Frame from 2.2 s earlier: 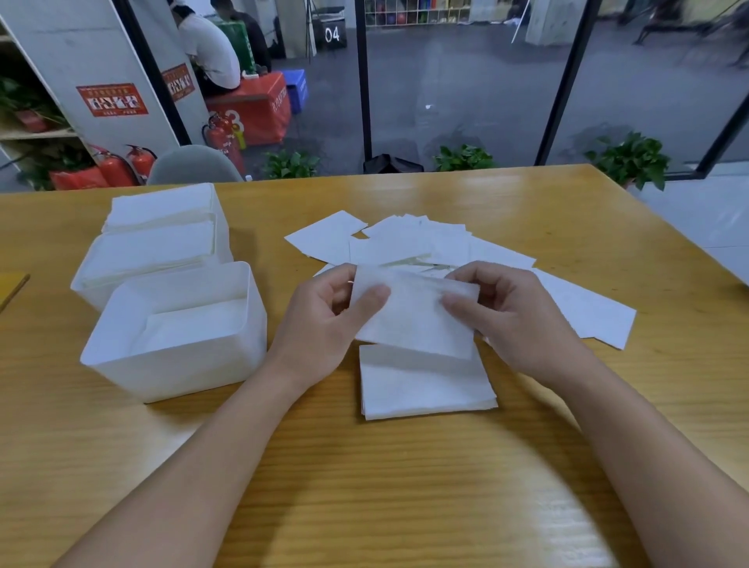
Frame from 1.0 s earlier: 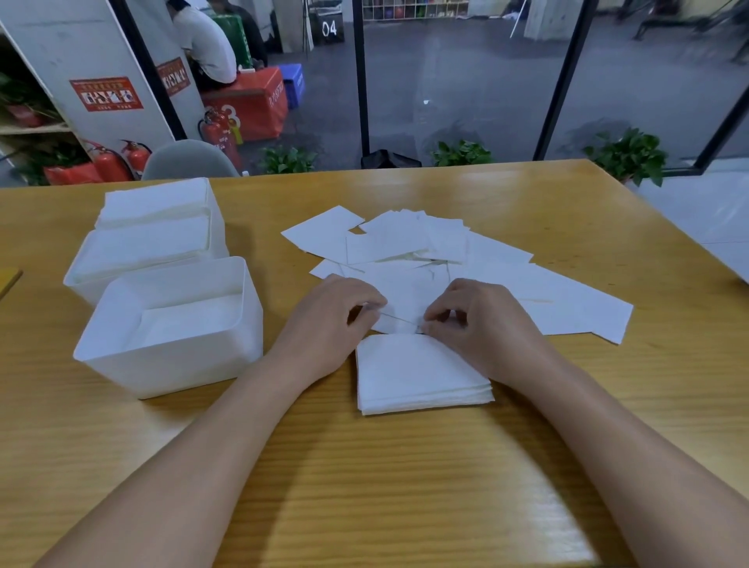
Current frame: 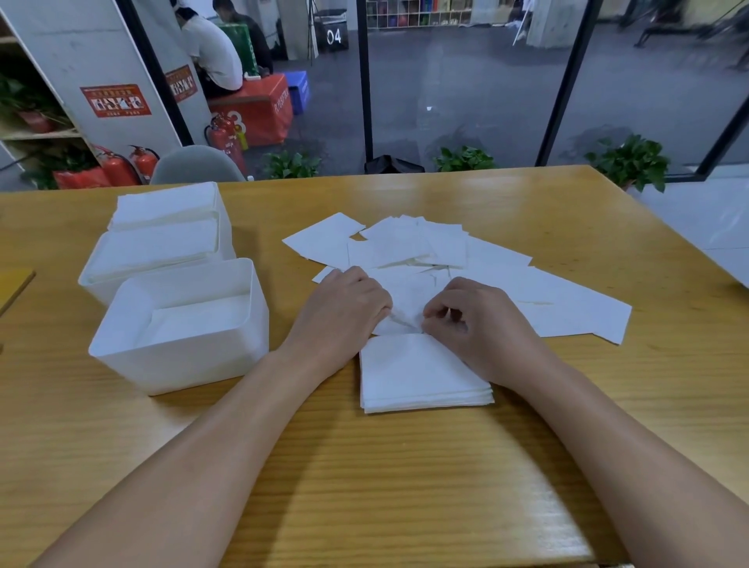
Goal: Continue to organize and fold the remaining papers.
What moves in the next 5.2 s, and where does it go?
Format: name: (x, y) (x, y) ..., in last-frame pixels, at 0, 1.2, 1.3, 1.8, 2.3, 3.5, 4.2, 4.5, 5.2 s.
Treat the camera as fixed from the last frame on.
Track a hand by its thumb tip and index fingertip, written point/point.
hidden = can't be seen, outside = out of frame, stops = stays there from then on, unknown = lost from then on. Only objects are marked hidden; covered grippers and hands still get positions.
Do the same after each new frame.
stack of folded white paper napkins: (425, 378) (425, 378) (425, 378) (425, 378) (425, 378) (425, 378) (425, 378) (423, 372) (414, 396)
white paper napkin: (407, 301) (427, 351) (427, 361) (421, 370) (421, 370) (421, 370) hidden hidden hidden
white paper napkin: hidden (405, 303) (405, 303) (405, 303) (399, 303) (417, 312) (424, 363) (423, 364) hidden
left hand: (384, 302)/(380, 312) (378, 322)/(390, 293) (378, 329)/(392, 299) (377, 314)/(373, 309) (369, 302)/(373, 312) (383, 293)/(384, 269) (368, 357)/(397, 300) (402, 349)/(390, 319) (401, 373)/(367, 290)
right hand: (427, 322)/(429, 322) (458, 313)/(448, 305) (457, 327)/(446, 316) (444, 329)/(448, 328) (436, 325)/(439, 319) (445, 293)/(438, 279) (447, 333)/(455, 320) (440, 357)/(444, 332) (441, 375)/(451, 358)

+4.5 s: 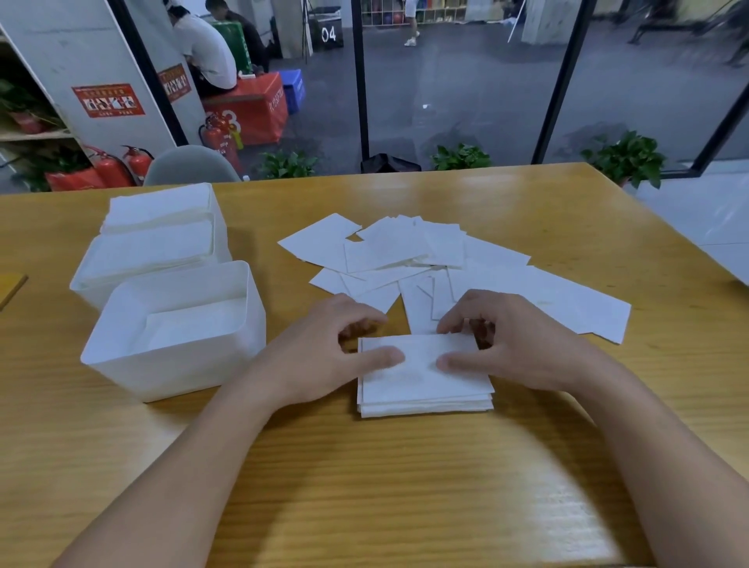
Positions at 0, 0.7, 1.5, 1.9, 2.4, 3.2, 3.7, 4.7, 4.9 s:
stack of folded white paper napkins: (424, 376) (415, 395) (408, 438) (405, 435) (399, 427) (347, 454) (196, 441) (158, 321) (167, 319)
left hand: (402, 352)/(389, 321) (401, 377)/(366, 292) (373, 426)/(351, 376) (370, 428)/(352, 355) (362, 414)/(350, 353) (285, 424)/(262, 400) (153, 449)/(158, 416) (132, 310)/(132, 307) (131, 312)/(130, 295)
right hand: (440, 359)/(444, 334) (442, 378)/(452, 360) (440, 419)/(451, 366) (432, 415)/(440, 367) (429, 412)/(434, 352) (417, 437)/(436, 405) (297, 406)/(296, 404) (203, 306)/(209, 289) (211, 310)/(217, 284)

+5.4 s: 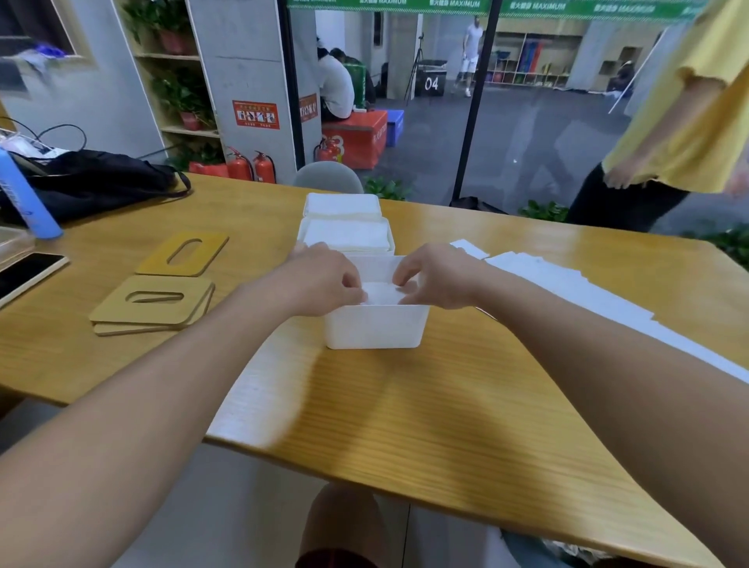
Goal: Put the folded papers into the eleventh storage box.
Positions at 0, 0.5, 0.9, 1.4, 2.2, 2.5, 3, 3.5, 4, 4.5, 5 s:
white paper napkin: hidden hidden hidden (615, 348) (593, 331) (597, 331) (606, 319) (603, 371) (594, 385) stops
white paper napkin: hidden hidden hidden hidden hidden hidden (606, 325) (606, 325) (606, 325) (587, 332) (592, 336)
left hand: (366, 286)/(356, 298) (384, 268)/(380, 278) (528, 313)/(526, 318) (563, 354)/(560, 344) (554, 350)/(552, 339) (558, 343)/(557, 329) (551, 306)/(552, 312) (540, 351)/(537, 340) (536, 348)/(526, 342) (545, 355)/(547, 352) (539, 338)/(539, 345)
right hand: (398, 300)/(398, 284) (404, 285)/(410, 265) (521, 326)/(524, 316) (590, 353)/(596, 347) (575, 338)/(573, 339) (579, 334)/(577, 336) (592, 333)/(595, 334) (589, 357)/(580, 336) (586, 362)/(596, 356) (577, 354)/(577, 362) (573, 363)/(574, 351)

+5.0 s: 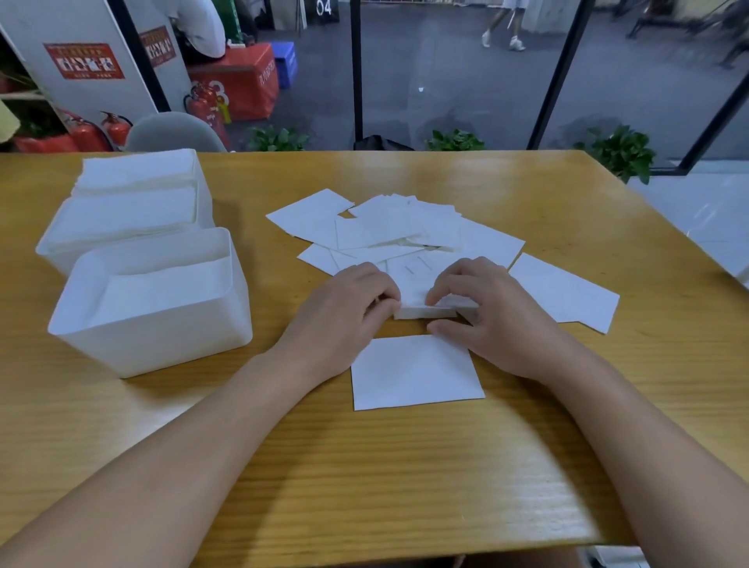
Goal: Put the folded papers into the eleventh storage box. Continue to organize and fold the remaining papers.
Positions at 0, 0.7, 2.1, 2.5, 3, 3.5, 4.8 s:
white paper napkin: (424, 300) (426, 336) (417, 372) (417, 372) (417, 372) hidden hidden
white paper napkin: hidden (415, 279) (398, 293) (402, 286) (408, 309) (418, 365) (418, 368)
white paper napkin: hidden hidden hidden hidden hidden (455, 279) (404, 286)
left hand: (391, 302)/(393, 311) (379, 299)/(387, 298) (386, 300)/(389, 302) (366, 289)/(370, 290) (372, 276)/(371, 287) (378, 328)/(381, 313) (378, 308)/(384, 301)
right hand: (432, 324)/(431, 310) (449, 304)/(446, 282) (405, 331)/(411, 301) (431, 285)/(431, 297) (446, 279)/(440, 265) (448, 327)/(449, 312) (430, 305)/(427, 310)

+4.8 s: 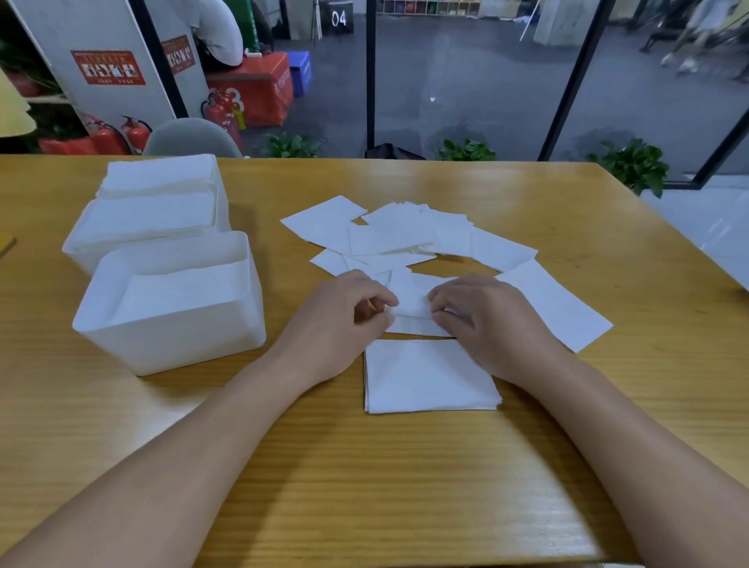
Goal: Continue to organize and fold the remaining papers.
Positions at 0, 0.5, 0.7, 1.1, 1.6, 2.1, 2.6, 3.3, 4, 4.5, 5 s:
white paper napkin: (417, 294) (418, 293) (416, 292) (419, 294) (430, 304) (435, 368) (431, 374) (429, 375) (429, 375) hidden hidden
white paper napkin: (415, 326) (415, 326) (415, 326) (415, 326) (415, 326) (415, 326) (415, 326) (429, 304) (431, 294) (430, 370) (430, 376)
left hand: (391, 315)/(397, 308) (395, 307)/(401, 310) (393, 304)/(399, 310) (403, 302)/(406, 297) (388, 275)/(398, 280) (387, 332)/(397, 329) (389, 337)/(392, 321) (399, 311)/(400, 292) (388, 277)/(392, 291) (386, 337)/(405, 314) (401, 336)/(390, 323)
right hand: (442, 313)/(440, 319) (440, 314)/(446, 321) (446, 312)/(448, 320) (446, 300)/(448, 309) (473, 287)/(456, 291) (472, 334)/(464, 315) (464, 344)/(468, 325) (435, 304)/(440, 292) (463, 278)/(466, 284) (464, 346)/(461, 318) (472, 326)/(469, 312)

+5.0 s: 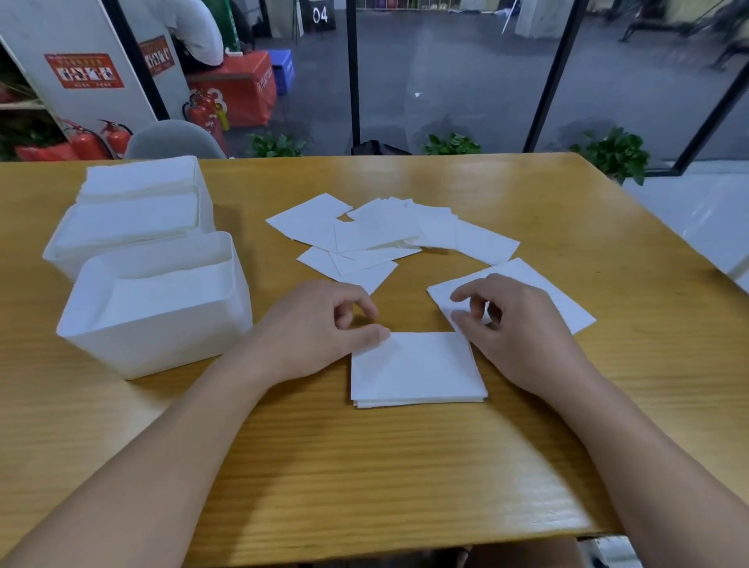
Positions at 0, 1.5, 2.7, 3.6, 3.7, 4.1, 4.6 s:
white paper napkin: (548, 295) (413, 303) (420, 378) (420, 378) (420, 378) hidden hidden
white paper napkin: (454, 295) hidden (485, 295) (405, 320) (408, 326) (430, 344) (423, 362)
left hand: (387, 328)/(376, 317) (368, 278)/(377, 253) (379, 329)/(382, 321) (380, 292)/(382, 266) (381, 290)/(384, 266) (378, 296)/(384, 290) (383, 314)/(385, 311)
right hand: (456, 316)/(453, 302) (444, 277)/(442, 284) (476, 312)/(491, 293) (417, 331)/(410, 305) (421, 325)/(425, 274) (464, 309)/(460, 290) (454, 332)/(459, 325)

